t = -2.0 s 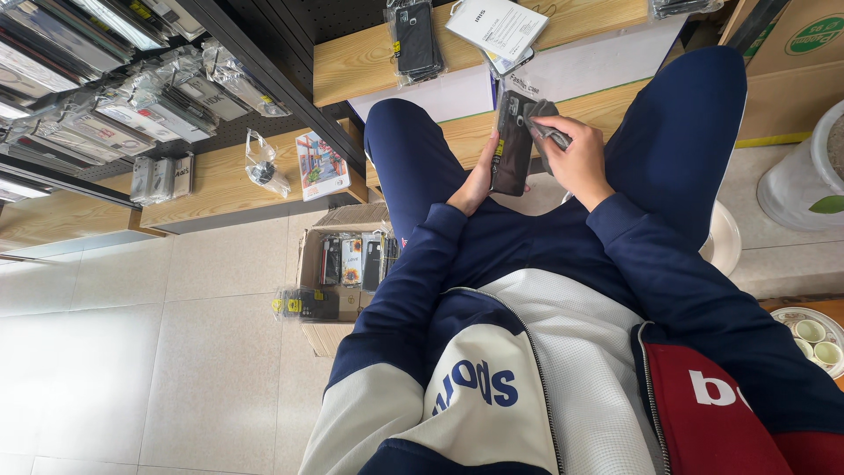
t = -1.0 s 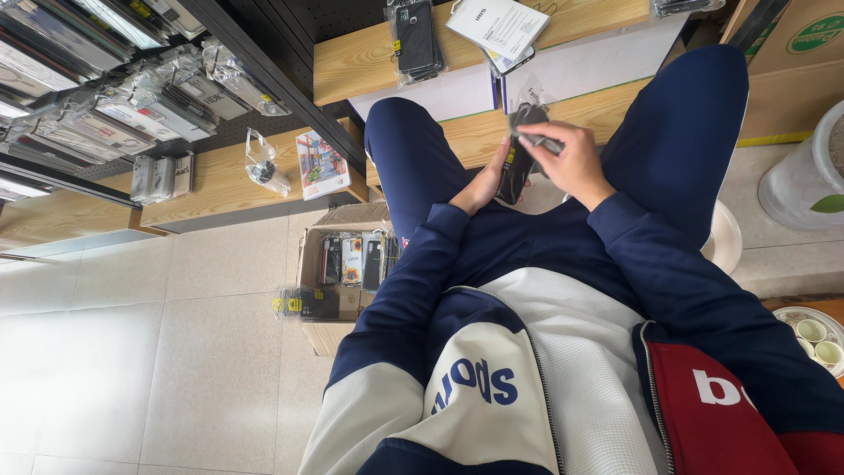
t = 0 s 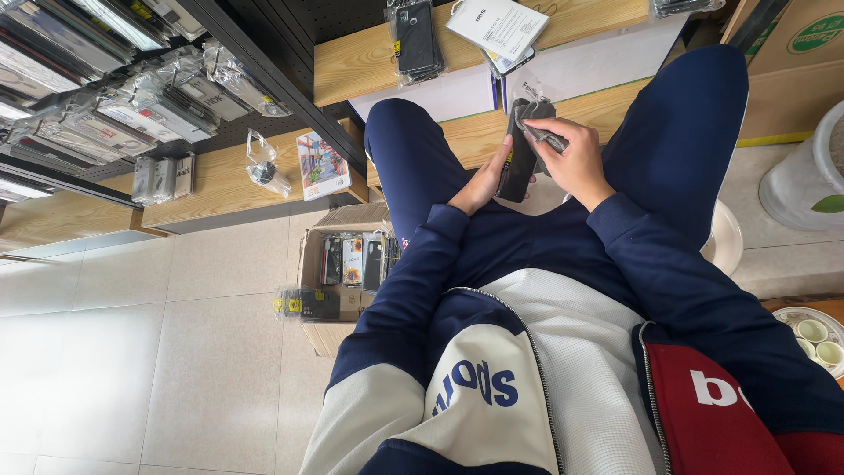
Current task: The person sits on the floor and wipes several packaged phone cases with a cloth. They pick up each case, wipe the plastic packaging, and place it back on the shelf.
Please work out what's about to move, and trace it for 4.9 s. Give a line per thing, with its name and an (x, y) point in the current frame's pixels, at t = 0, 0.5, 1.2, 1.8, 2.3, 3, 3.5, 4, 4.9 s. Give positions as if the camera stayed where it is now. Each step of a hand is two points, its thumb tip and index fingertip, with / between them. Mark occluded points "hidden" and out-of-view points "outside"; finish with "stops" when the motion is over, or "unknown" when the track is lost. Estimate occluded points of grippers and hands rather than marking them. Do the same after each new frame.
black phone case in clear plastic packaging: (521, 148) (519, 143) (492, 130) (475, 127) (495, 132) (509, 146) (511, 150) (495, 137) (509, 141)
gray cleaning cloth: (543, 128) (552, 125) (525, 141) (522, 150) (522, 154) (528, 149) (526, 159) (520, 156) (553, 127)
left hand: (532, 131)/(537, 151) (508, 134)/(514, 139) (475, 133)/(482, 134) (462, 123)/(476, 126) (479, 116)/(502, 122) (494, 121)/(509, 127) (479, 129)/(483, 126) (487, 121)/(503, 126) (492, 133)/(501, 137)
right hand: (533, 136)/(523, 126) (539, 129)/(534, 117) (517, 144)/(509, 135) (509, 155)/(502, 146) (509, 155)/(502, 146) (521, 144)/(508, 136) (510, 157)/(502, 146) (505, 162)/(499, 151) (541, 117)/(539, 107)

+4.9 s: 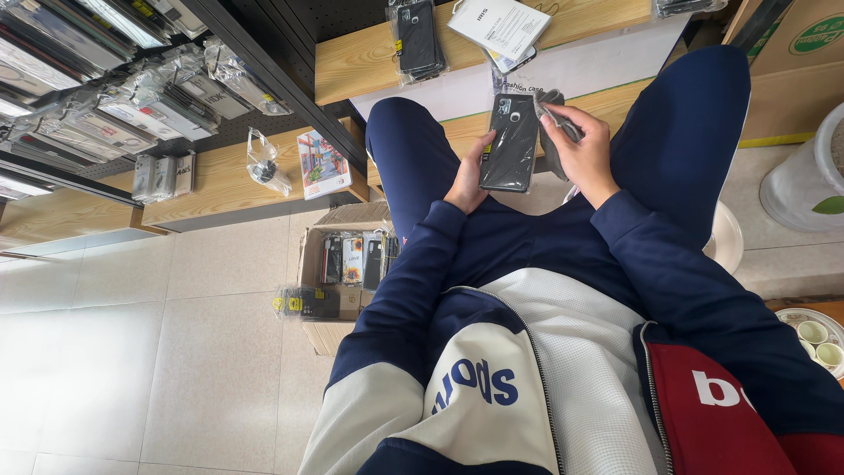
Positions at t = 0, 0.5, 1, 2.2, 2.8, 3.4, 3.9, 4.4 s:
black phone case in clear plastic packaging: (510, 141) (494, 131) (528, 147) (525, 152) (502, 136) (486, 130) (526, 157) (522, 159)
gray cleaning cloth: (555, 127) (533, 146) (559, 125) (555, 126) (543, 136) (535, 147) (555, 127) (548, 127)
left hand: (494, 133)/(502, 136) (475, 120)/(487, 122) (524, 162)/(522, 142) (519, 176)/(521, 157) (492, 154)/(498, 147) (482, 146)/(487, 136) (518, 175)/(520, 150) (525, 177)/(525, 146)
right hand: (544, 117)/(542, 106) (519, 140)/(517, 131) (545, 121)/(543, 108) (543, 120)/(540, 109) (526, 129)/(526, 118) (521, 144)/(517, 134) (544, 122)/(541, 108) (534, 124)/(528, 115)

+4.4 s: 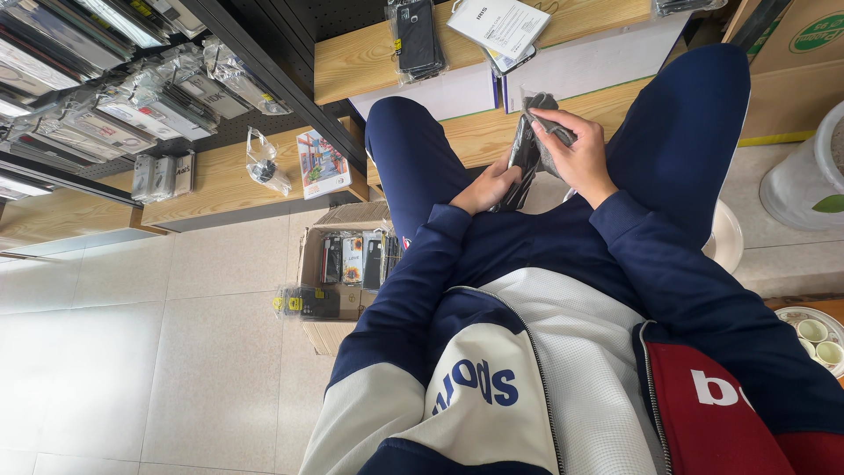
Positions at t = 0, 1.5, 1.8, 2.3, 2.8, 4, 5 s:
black phone case in clear plastic packaging: (522, 158) (502, 141) (505, 152) (503, 140) (509, 155) (478, 129) (486, 130)
gray cleaning cloth: (549, 127) (522, 166) (535, 146) (521, 177) (542, 138) (517, 172) (533, 148)
left hand: (525, 176)/(526, 146) (477, 124)/(501, 124) (484, 125)/(511, 129) (472, 123)/(502, 119) (489, 123)/(519, 126) (469, 125)/(490, 119) (475, 123)/(478, 116)
right hand: (534, 124)/(529, 114) (505, 165)/(498, 153) (518, 140)/(515, 130) (501, 180)/(495, 168) (528, 129)/(524, 118) (500, 180)/(492, 167) (520, 141)/(514, 131)

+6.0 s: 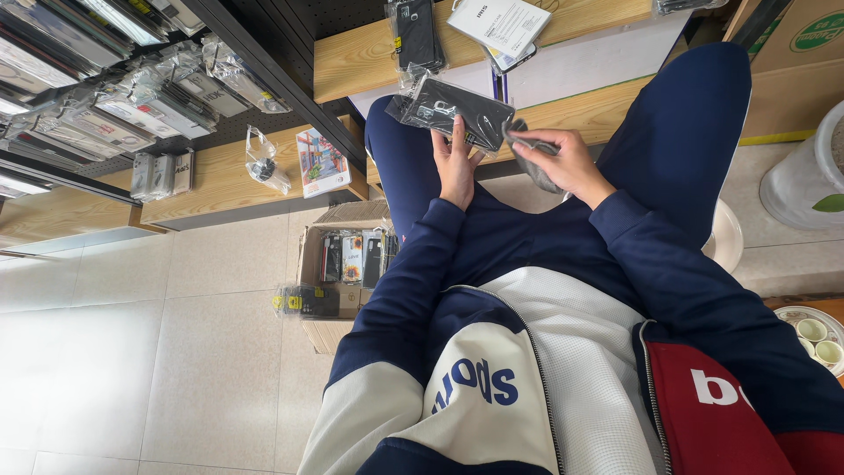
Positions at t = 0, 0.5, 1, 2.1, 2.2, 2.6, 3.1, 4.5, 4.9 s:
black phone case in clear plastic packaging: (456, 113) (456, 115) (462, 114) (476, 114) (477, 114) (492, 126) (492, 124) (498, 131) (511, 138)
gray cleaning cloth: (530, 150) (529, 157) (539, 140) (541, 138) (545, 133) (528, 144) (530, 144) (517, 133) (533, 118)
left hand: (460, 118)/(456, 113) (458, 119)/(452, 113) (463, 119)/(459, 114) (479, 121)/(460, 101) (477, 121)/(459, 103) (493, 121)/(482, 109) (491, 119)/(481, 112) (497, 114)/(503, 118) (503, 126)/(524, 143)
right hand: (513, 147)/(510, 135) (509, 152)/(505, 138) (524, 133)/(521, 121) (530, 129)/(524, 119) (536, 122)/(530, 113) (515, 149)/(510, 138) (518, 149)/(516, 126) (528, 146)/(510, 133) (542, 133)/(528, 117)

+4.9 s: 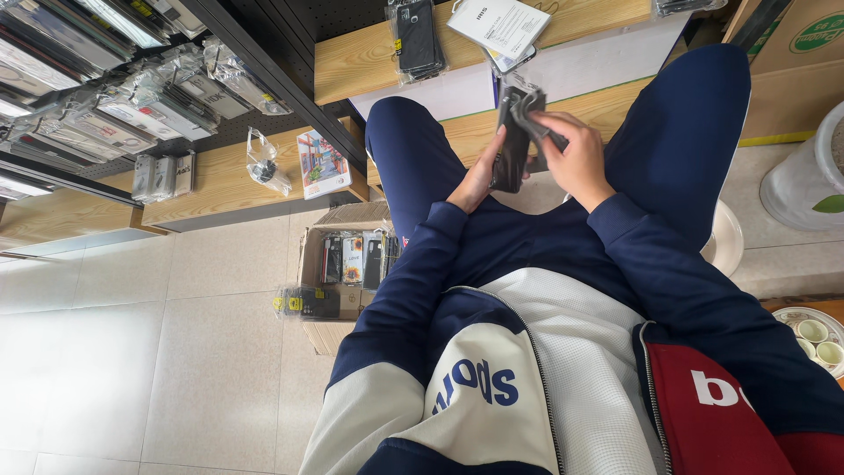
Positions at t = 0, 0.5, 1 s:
gray cleaning cloth: (533, 119) (518, 144) (525, 147)
left hand: (503, 127)/(523, 144) (495, 118)/(509, 132) (493, 124)/(517, 146)
right hand: (541, 134)/(527, 118) (523, 151)/(506, 140) (522, 147)/(509, 136)

